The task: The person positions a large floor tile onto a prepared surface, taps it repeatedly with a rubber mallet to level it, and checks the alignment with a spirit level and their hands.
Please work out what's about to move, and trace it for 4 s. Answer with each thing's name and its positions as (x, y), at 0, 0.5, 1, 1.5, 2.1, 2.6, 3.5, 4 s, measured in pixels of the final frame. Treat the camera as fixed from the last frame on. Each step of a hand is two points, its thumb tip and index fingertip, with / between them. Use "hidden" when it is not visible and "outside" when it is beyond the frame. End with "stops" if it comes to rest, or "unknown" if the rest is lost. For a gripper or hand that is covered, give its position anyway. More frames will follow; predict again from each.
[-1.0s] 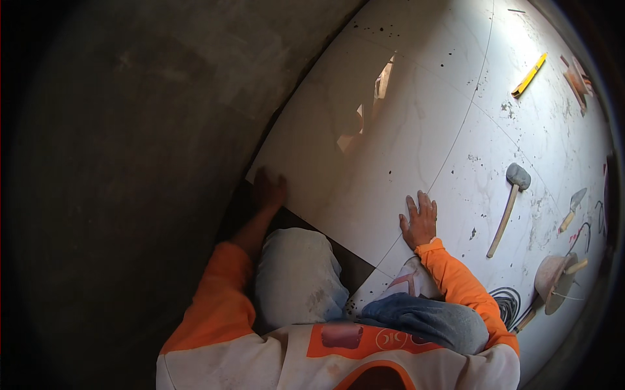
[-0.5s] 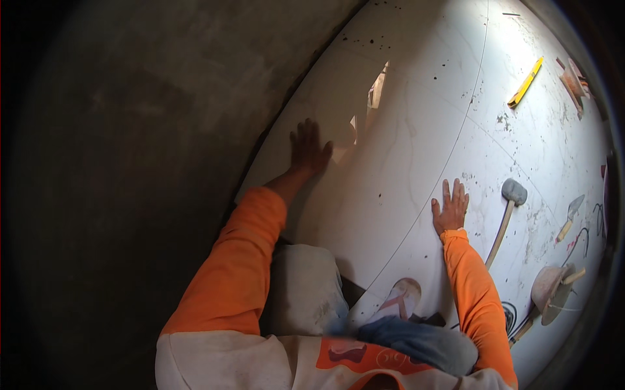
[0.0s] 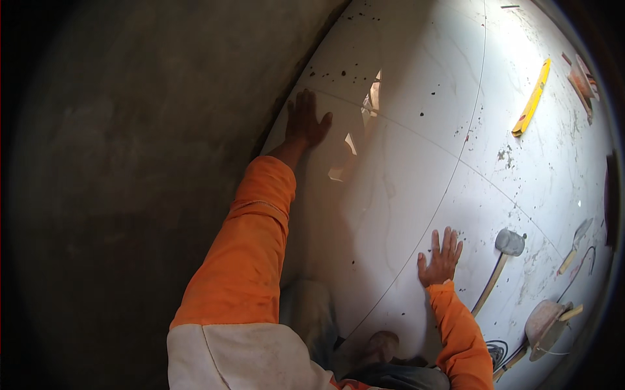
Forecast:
large white marble-look floor tile: (357, 209) (357, 209) (357, 209) (357, 209) (357, 209) (330, 216) (330, 204) (327, 200)
left hand: (329, 115)/(310, 91) (330, 121)/(312, 98) (268, 248)/(245, 238) (255, 255)/(235, 249) (308, 310)/(308, 314) (321, 306)/(319, 303) (307, 303)/(311, 301) (325, 298)/(329, 294)
right hand: (423, 256)/(437, 232) (422, 257)/(436, 233) (430, 241)/(441, 222) (429, 236)/(444, 217) (355, 317)/(361, 289) (357, 319)/(365, 288) (358, 305)/(377, 286) (363, 293)/(385, 277)

